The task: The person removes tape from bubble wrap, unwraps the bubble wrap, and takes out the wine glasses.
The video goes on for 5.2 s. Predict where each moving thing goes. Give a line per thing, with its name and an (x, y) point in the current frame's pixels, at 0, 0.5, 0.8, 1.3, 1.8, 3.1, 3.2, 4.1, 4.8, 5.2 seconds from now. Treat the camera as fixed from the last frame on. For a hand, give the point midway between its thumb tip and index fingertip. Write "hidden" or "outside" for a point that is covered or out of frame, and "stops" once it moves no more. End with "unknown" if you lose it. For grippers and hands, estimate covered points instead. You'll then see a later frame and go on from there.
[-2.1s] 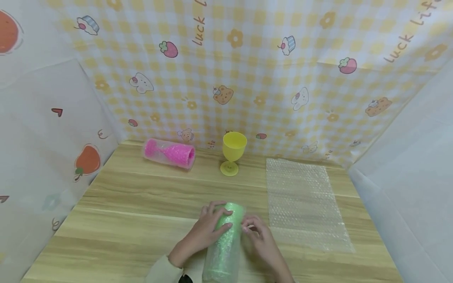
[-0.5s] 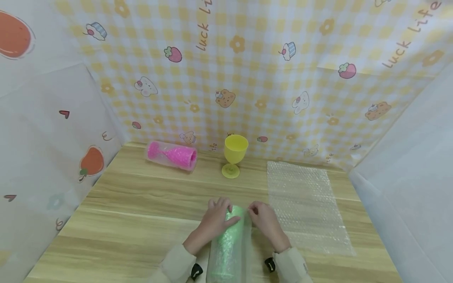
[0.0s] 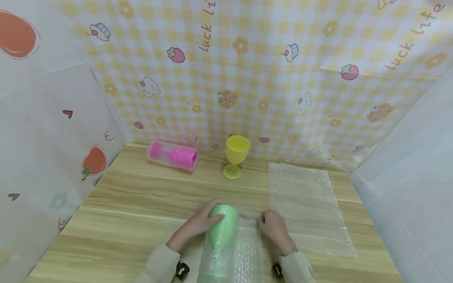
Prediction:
green plastic wine glass: (222, 237) (223, 238) (225, 239) (228, 238) (226, 237) (222, 237) (223, 237) (225, 236) (203, 234) (192, 233)
clear bubble wrap sheet: (231, 246) (237, 246) (238, 247) (241, 246) (239, 247) (240, 242) (239, 242) (238, 242) (227, 243) (215, 244)
clear bubble wrap sheet: (308, 208) (312, 207) (327, 221) (323, 213) stops
left hand: (221, 211) (218, 212) (226, 215) (233, 216) (228, 214) (221, 214) (222, 214) (237, 229) (196, 228) (176, 224)
right hand: (260, 223) (268, 227) (271, 226) (254, 209) (238, 212) unknown

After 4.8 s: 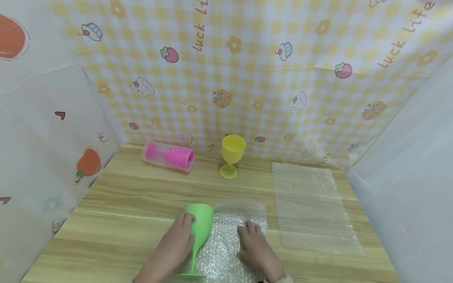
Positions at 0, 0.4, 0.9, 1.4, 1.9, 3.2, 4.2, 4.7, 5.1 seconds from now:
green plastic wine glass: (199, 234) (188, 234) (188, 234) (188, 234) (188, 234) (190, 233) (207, 169) (212, 165) (209, 157)
clear bubble wrap sheet: (223, 243) (211, 245) (211, 243) (212, 238) (212, 238) (215, 236) stops
left hand: (192, 229) (172, 225) (171, 218) (177, 214) (174, 215) (186, 267) (209, 177) (210, 176) (207, 168)

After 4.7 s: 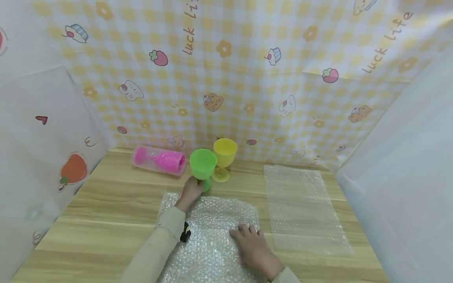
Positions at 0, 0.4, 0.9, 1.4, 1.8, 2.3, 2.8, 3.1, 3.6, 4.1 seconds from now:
green plastic wine glass: (203, 168) (201, 160) (198, 154) stops
clear bubble wrap sheet: (208, 240) (208, 240) (208, 240) (208, 240) (207, 240) (205, 241) (204, 243) (209, 243) (239, 231) (279, 221)
left hand: (202, 179) (198, 171) (200, 185) (157, 230) (154, 257) (151, 257) (151, 251) (153, 257) (201, 277) (251, 251)
right hand: (231, 249) (231, 248) (230, 248) (231, 247) (234, 245) (245, 216) (247, 219) (256, 223) (288, 229) (325, 233)

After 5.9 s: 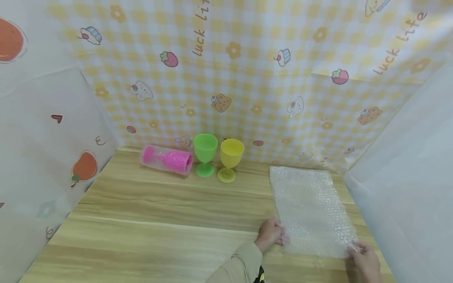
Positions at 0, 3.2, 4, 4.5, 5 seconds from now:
pink plastic wine glass: (170, 160) (205, 210) (229, 223) (219, 220) (220, 237)
clear bubble wrap sheet: (166, 159) (203, 215) (226, 229) (217, 226) (219, 244)
left hand: (283, 233) (189, 238) unknown

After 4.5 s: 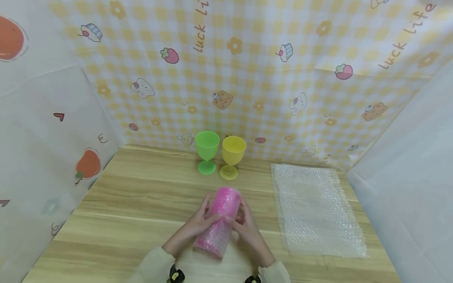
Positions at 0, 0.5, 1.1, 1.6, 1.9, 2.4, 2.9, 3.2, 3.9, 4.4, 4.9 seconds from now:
pink plastic wine glass: (221, 218) (221, 234) (226, 238) (232, 240) (231, 241) (232, 241) (231, 241) (230, 241) (226, 240) (235, 242) (233, 242)
clear bubble wrap sheet: (219, 223) (221, 242) (225, 245) (231, 247) (231, 248) (231, 248) (230, 248) (229, 248) (225, 247) (235, 248) (235, 248)
left hand: (212, 204) (214, 221) (227, 221) (239, 226) (239, 226) (239, 227) (238, 227) (235, 226) (229, 220) (242, 223) (239, 222)
right hand: (231, 207) (230, 222) (235, 225) (235, 224) (235, 225) (237, 227) (236, 227) (235, 225) (255, 223) (250, 215) (255, 220)

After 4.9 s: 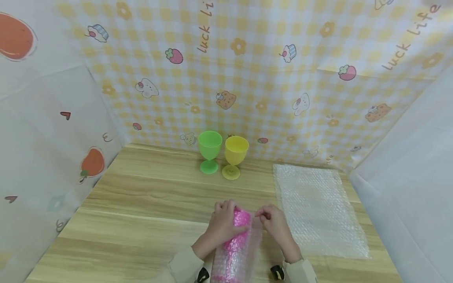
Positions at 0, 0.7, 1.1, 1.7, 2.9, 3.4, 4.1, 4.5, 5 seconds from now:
pink plastic wine glass: (235, 241) (224, 237) (214, 236) (222, 240) (222, 241) (221, 241) (220, 239) (211, 239) (200, 239)
clear bubble wrap sheet: (237, 247) (235, 246) (231, 247) (235, 247) (237, 243) (237, 242) (242, 241) (235, 242) (226, 245)
left hand: (241, 221) (227, 214) (216, 214) (229, 224) (225, 227) (224, 226) (234, 239) (210, 232) (185, 224)
right hand: (257, 219) (264, 221) (265, 224) (237, 211) (242, 201) (240, 214) (246, 247) stops

